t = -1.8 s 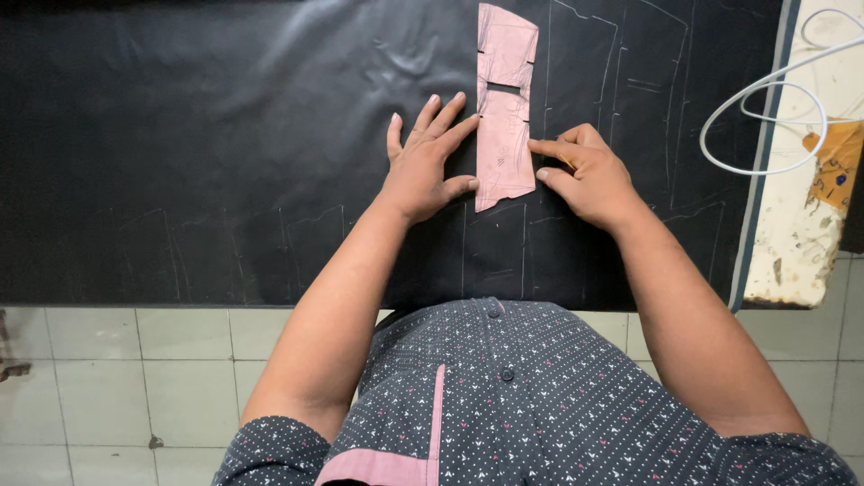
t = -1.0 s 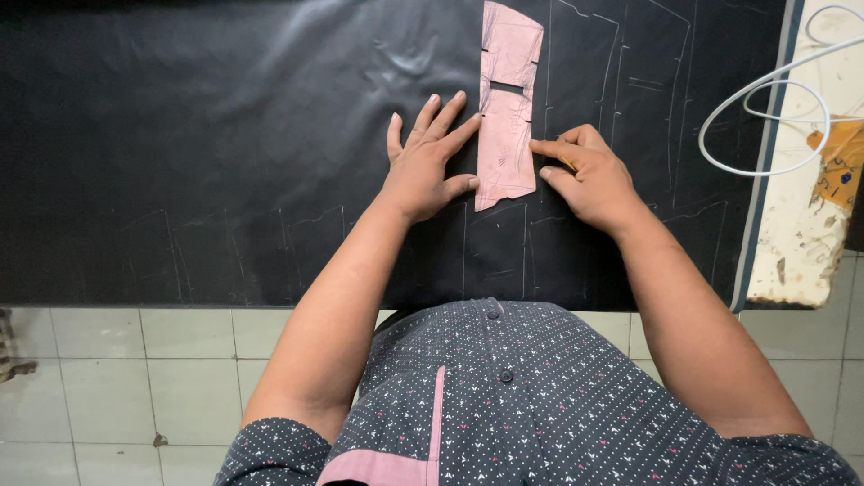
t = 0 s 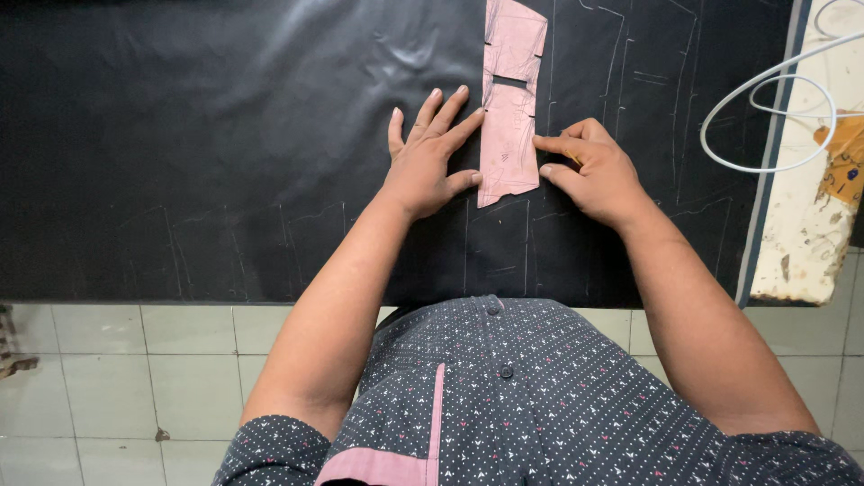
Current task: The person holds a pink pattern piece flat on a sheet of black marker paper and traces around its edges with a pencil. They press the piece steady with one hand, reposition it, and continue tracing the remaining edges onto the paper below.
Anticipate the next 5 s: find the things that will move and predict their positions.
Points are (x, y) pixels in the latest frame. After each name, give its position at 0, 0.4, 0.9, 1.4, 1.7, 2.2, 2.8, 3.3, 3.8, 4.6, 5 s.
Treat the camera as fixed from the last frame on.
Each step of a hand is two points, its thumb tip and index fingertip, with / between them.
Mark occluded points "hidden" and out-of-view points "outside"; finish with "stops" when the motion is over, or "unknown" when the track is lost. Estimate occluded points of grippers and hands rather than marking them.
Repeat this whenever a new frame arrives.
thin yellow pencil: (574, 158) (574, 159) (571, 159) (558, 160) (532, 122) (483, 177) (483, 93) (482, 42) outside outside (554, 18)
left hand: (476, 185)/(481, 114) (476, 188)/(481, 115) (476, 186)/(480, 114) (478, 181)/(491, 138) (528, 207)/(519, 171) (540, 233)/(552, 208) (519, 189)/(514, 149) (488, 171)/(497, 140) (497, 155)/(504, 111) (493, 164)/(504, 107) (494, 162)/(507, 111)
right hand: (547, 173)/(538, 142) (546, 174)/(538, 142) (544, 174)/(537, 143) (542, 175)/(539, 144) (535, 133)/(529, 126) (474, 183)/(478, 178) (474, 91)/(485, 90) (468, 47)/(480, 48) (477, 4)/(486, 0) outside (558, 15)/(560, 19)

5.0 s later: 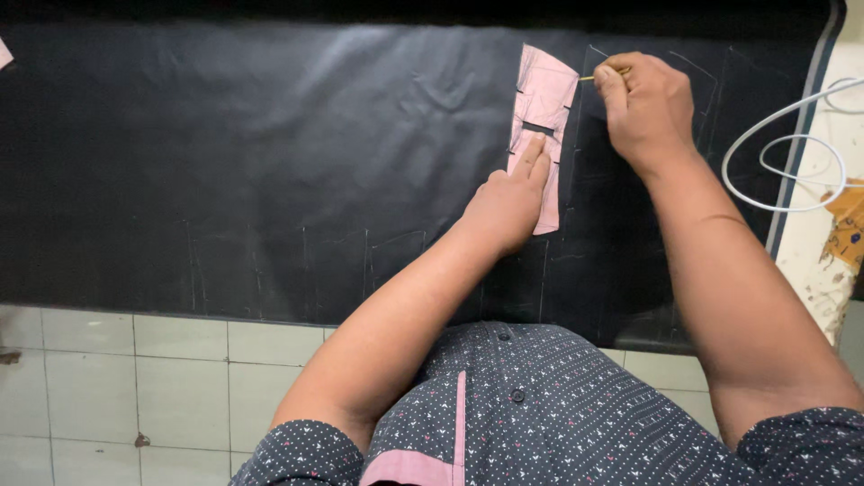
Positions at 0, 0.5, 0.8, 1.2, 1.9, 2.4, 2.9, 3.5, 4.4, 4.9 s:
pink slotted pattern piece: (536, 144) (536, 147) (535, 147) (535, 147) (537, 149) (538, 151) (541, 147) (540, 147) (541, 148) (516, 176)
thin yellow pencil: (601, 76) (591, 110) (582, 168) (583, 185) (559, 245) (515, 253) (572, 143) (578, 122) (592, 148) (567, 221)
left hand: (527, 200)/(542, 153) (524, 202)/(542, 150) (522, 202)/(544, 152) (518, 202)/(542, 153) (509, 196)/(542, 156) (512, 198)/(544, 154) (512, 204)/(541, 174) (517, 194)/(540, 172) (508, 200)/(536, 172) (494, 207)/(485, 172)
right hand: (605, 74)/(605, 76) (594, 100)/(594, 102) (582, 160)/(580, 160) (584, 188)/(583, 183) (550, 245)/(554, 240) (510, 261)/(515, 254) (580, 140)/(575, 140) (571, 124)/(574, 126) (603, 137)/(595, 146) (560, 222)/(542, 220)

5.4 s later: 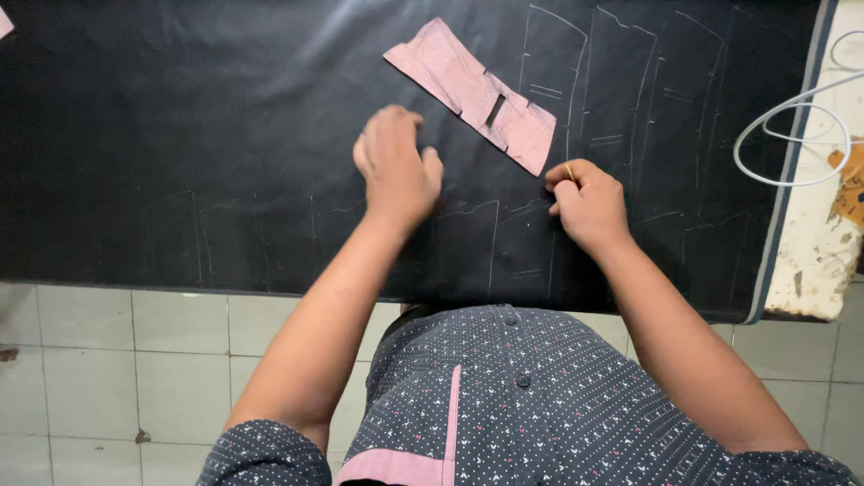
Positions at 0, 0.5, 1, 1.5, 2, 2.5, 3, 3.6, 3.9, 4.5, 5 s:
pink slotted pattern piece: (475, 97) (469, 102) (483, 107) (483, 108) (483, 109) (481, 110) (481, 110) (483, 110) (489, 108) (495, 105) (484, 108)
thin yellow pencil: (571, 174) (526, 171) (537, 179) (530, 174) (526, 178) (526, 178) (525, 179) (458, 144) (447, 178) (460, 147) (466, 81)
left hand: (434, 157)/(419, 116) (460, 182)/(447, 123) (451, 183)/(461, 124) (452, 185)/(461, 125) (452, 185)/(462, 127) (450, 185)/(462, 128) (452, 183)/(468, 143) (520, 211)/(518, 178) (530, 212)/(532, 181) (520, 204)/(521, 180) (505, 177)/(498, 161)
right hand: (559, 187)/(546, 182) (518, 176)/(509, 162) (526, 185)/(510, 177) (518, 177)/(511, 159) (509, 184)/(507, 158) (512, 182)/(505, 157) (512, 185)/(507, 163) (457, 147)/(459, 143) (441, 180)/(448, 176) (459, 154)/(464, 149) (460, 84)/(467, 86)

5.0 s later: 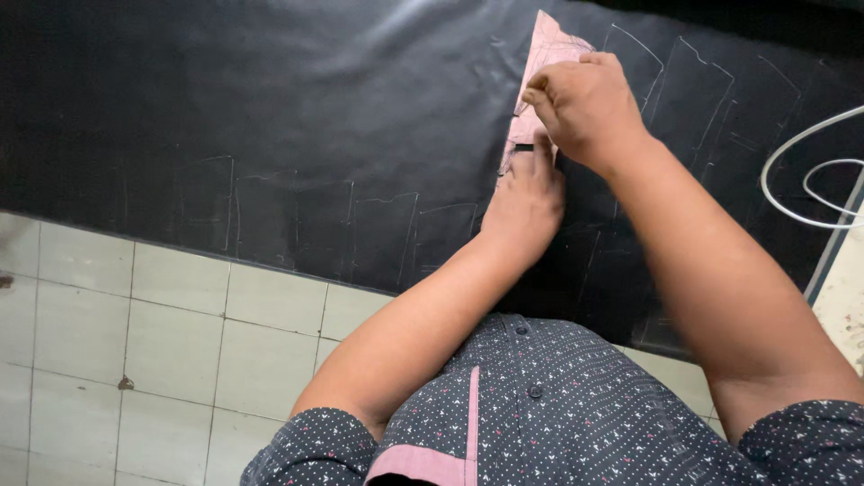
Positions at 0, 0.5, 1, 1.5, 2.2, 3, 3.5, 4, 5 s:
pink slotted pattern piece: (539, 121) (536, 126) (557, 145) (555, 150) (540, 137) (526, 100) (513, 79) (499, 61) (518, 48)
thin yellow pencil: (531, 94) (521, 89) (568, 39) (600, 61) (614, 70) (563, 149) (549, 152) (496, 175) (528, 76)
left hand: (547, 192)/(542, 176) (560, 169)/(556, 143) (567, 197)/(572, 184) (564, 200)/(567, 186) (544, 190)/(553, 174) (522, 154)/(532, 136) (499, 140)/(518, 112) (481, 156)/(489, 102) (502, 127)/(514, 31)
right hand: (525, 96)/(530, 99) (513, 93)/(519, 94) (571, 33)/(573, 37) (611, 51)/(610, 51) (615, 72)/(618, 73) (562, 152)/(566, 147) (545, 157)/(548, 150) (492, 183)/(497, 173) (517, 73)/(520, 76)

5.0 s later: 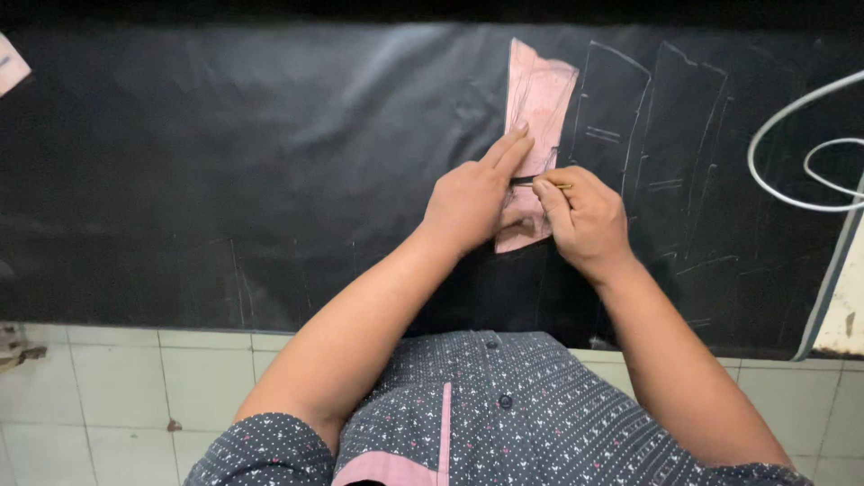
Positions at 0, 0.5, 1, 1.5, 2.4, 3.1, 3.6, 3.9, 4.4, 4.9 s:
pink slotted pattern piece: (533, 149) (536, 153) (534, 159) (612, 192) (463, 163) (460, 167) stops
thin yellow pencil: (551, 185) (550, 195) (598, 201) (585, 229) (511, 213) stops
left hand: (527, 219)/(527, 135) (526, 226)/(528, 143) (526, 225)/(516, 154) (492, 217)/(508, 206) (432, 226)/(436, 174) stops
right hand: (540, 184)/(541, 183) (544, 194)/(545, 190) (598, 195)/(583, 189) (571, 213)/(558, 215) (491, 218)/(489, 194) (490, 219)/(490, 195) stops

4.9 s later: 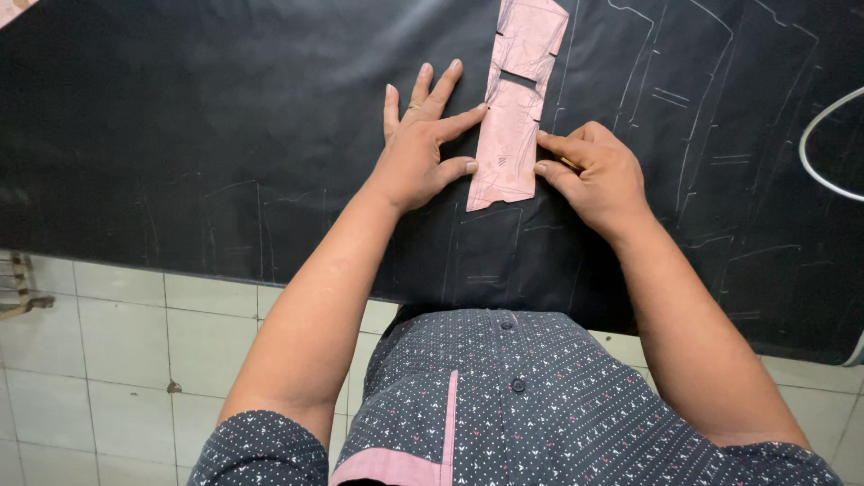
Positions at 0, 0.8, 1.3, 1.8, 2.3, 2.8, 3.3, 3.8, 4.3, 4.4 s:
thin yellow pencil: (568, 162) (568, 165) (571, 140) (465, 186) (459, 181) (486, 95) outside outside outside outside
left hand: (474, 174)/(487, 113) (474, 172)/(487, 113) (510, 182)/(505, 168) (545, 223)/(555, 201) (542, 228)/(553, 200) (529, 178)/(529, 160) (505, 156)/(515, 102) stops
right hand: (541, 168)/(541, 136) (539, 169)/(540, 137) (555, 139)/(551, 123) (460, 183)/(462, 176) (453, 193)/(461, 189) (477, 95)/(489, 94) (493, 7)/(502, 9) (500, 1)/(506, 2) outside outside

